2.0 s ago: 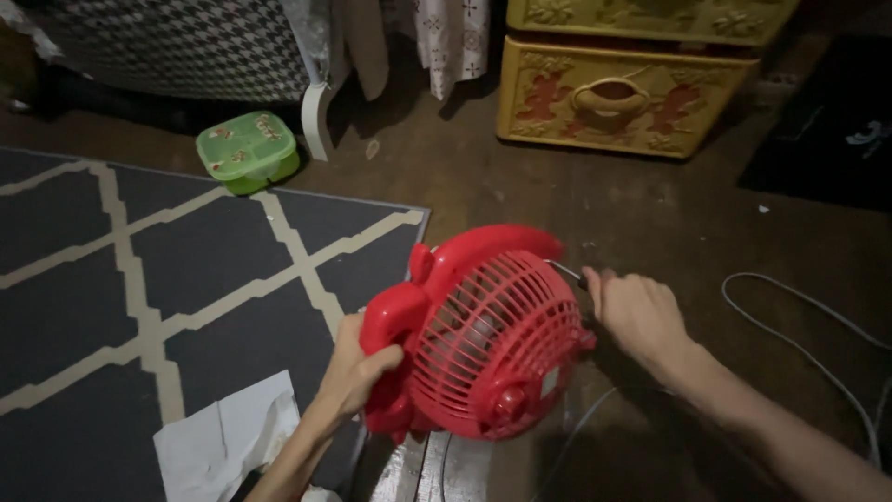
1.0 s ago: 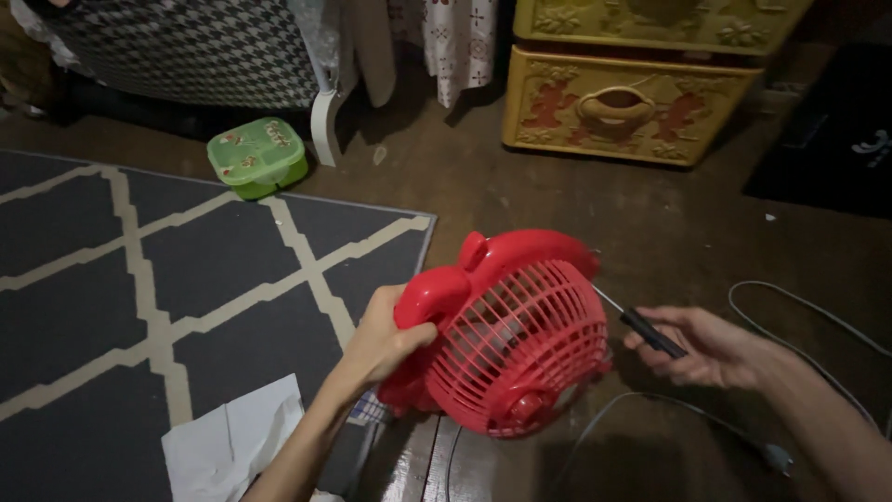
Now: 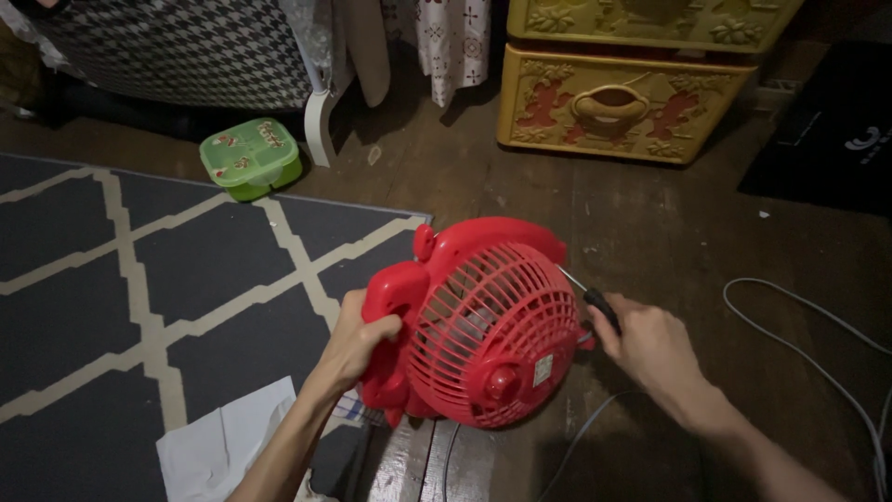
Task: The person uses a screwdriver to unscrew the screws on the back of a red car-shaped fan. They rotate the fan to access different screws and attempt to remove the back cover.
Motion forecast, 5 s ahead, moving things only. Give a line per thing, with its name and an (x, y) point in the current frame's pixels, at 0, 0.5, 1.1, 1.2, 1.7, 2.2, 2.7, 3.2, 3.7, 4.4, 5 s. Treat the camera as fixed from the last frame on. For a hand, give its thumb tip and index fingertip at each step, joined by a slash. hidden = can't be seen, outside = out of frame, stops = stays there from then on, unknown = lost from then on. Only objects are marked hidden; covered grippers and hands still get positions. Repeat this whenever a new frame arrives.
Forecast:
red car-shaped fan: (471, 323) (477, 334) (481, 333) (479, 336) (482, 332) (488, 335) (493, 334) (494, 336) (491, 334) (487, 331) (473, 328)
black-handled screwdriver: (592, 297) (611, 304) (608, 305) (609, 310) (603, 300) (611, 300) (613, 303) (615, 304) (613, 302) (608, 303) (593, 283)
left hand: (393, 326)/(393, 324) (396, 346)/(402, 333) (403, 348)/(417, 319) (401, 350)/(418, 320) (406, 348)/(424, 316) (416, 355)/(437, 297) (418, 354)/(442, 292) (422, 356)/(445, 296) (417, 354)/(441, 291) (410, 353)/(431, 291) (392, 350)/(402, 330)
right hand: (593, 311)/(601, 301) (600, 294)/(586, 319) (623, 283)/(591, 322) (622, 289)/(600, 321) (628, 291)/(611, 330) (612, 312)/(625, 300) (618, 318)/(616, 313) (621, 312)/(622, 310) (619, 316)/(623, 319) (632, 286)/(608, 322) (611, 282)/(610, 266)

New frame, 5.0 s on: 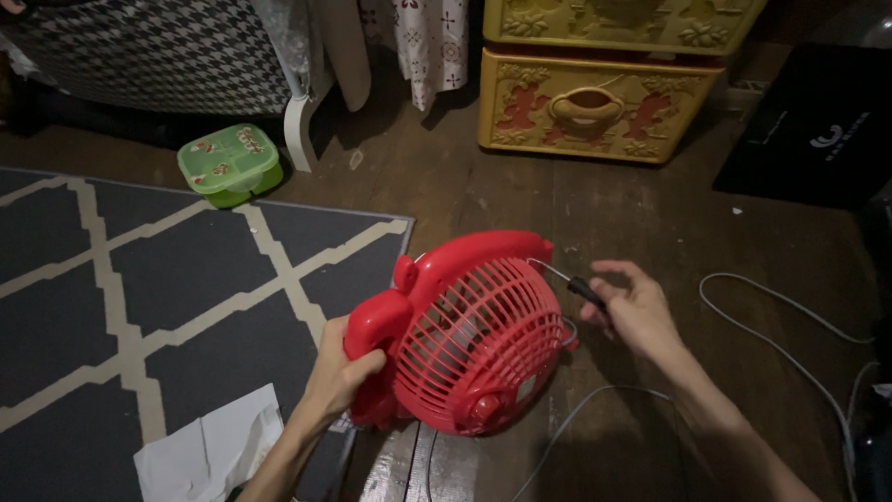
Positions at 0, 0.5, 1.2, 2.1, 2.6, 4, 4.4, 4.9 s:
red car-shaped fan: (460, 333) (456, 330) (454, 323) (448, 320) (444, 319) (530, 339) (520, 362) (501, 380)
black-handled screwdriver: (578, 286) (577, 281) (580, 269) (569, 259) (568, 262) (636, 400) (643, 396) (631, 390)
left hand: (379, 357)/(389, 336) (376, 353)/(385, 336) (376, 344)/(383, 333) (368, 338)/(372, 335) (365, 336)/(368, 337) (523, 284)/(502, 278) (557, 440)/(533, 350) (454, 496)/(466, 420)
right hand: (595, 284)/(594, 268) (604, 279)/(605, 272) (584, 276)/(601, 263) (589, 265)/(607, 250) (569, 272)/(575, 252) (573, 410)/(622, 327) (630, 363)/(630, 356) (630, 336)/(611, 363)

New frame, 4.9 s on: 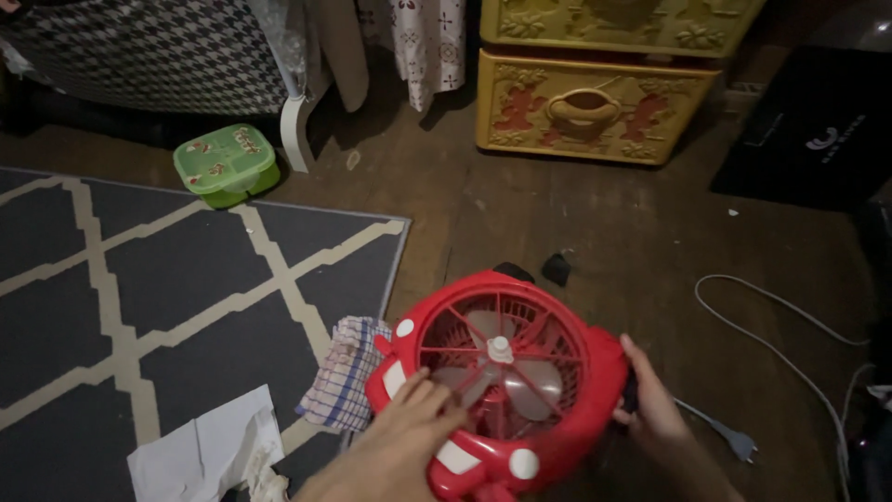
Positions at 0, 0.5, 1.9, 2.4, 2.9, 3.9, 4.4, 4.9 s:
red car-shaped fan: (499, 383) (478, 377) (452, 300) (477, 360) (449, 376) (463, 384) (475, 388) (482, 368)
black-handled screwdriver: (630, 395) (615, 392) (594, 385) (601, 380) (654, 309) (605, 333) (614, 322) (614, 296)
left hand: (451, 501)/(463, 424) (425, 481)/(451, 404) (466, 298)/(453, 246) (394, 302)/(419, 307) (352, 329)/(378, 326) (370, 347)/(388, 315) (394, 355)/(411, 344) (433, 364)/(442, 322)
right hand: (629, 340)/(610, 368) (584, 367)/(572, 387) (576, 379)/(566, 376) (588, 336)/(569, 335) (674, 296)/(645, 292) (623, 339)/(613, 333) (633, 327)/(622, 318) (640, 293)/(622, 325)

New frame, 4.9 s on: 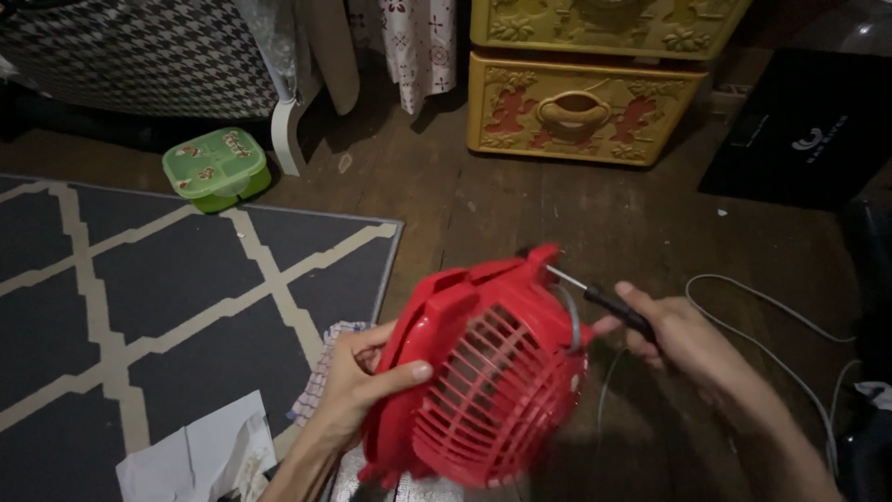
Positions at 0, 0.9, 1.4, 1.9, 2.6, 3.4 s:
red car-shaped fan: (474, 374) (466, 343) (473, 360) (476, 357) (481, 365) (477, 356)
black-handled screwdriver: (605, 298) (574, 290) (579, 318) (578, 299) (585, 319) (587, 326)
left hand: (424, 370)/(434, 327) (435, 380)/(431, 312) (429, 406)/(435, 333) (435, 403)/(434, 326) (445, 423)/(449, 345) (432, 386)/(444, 315)
right hand: (630, 295)/(613, 326) (574, 293)/(563, 300) (583, 302)/(571, 335) (582, 306)/(579, 313) (587, 329)/(588, 322) (598, 313)/(582, 328)

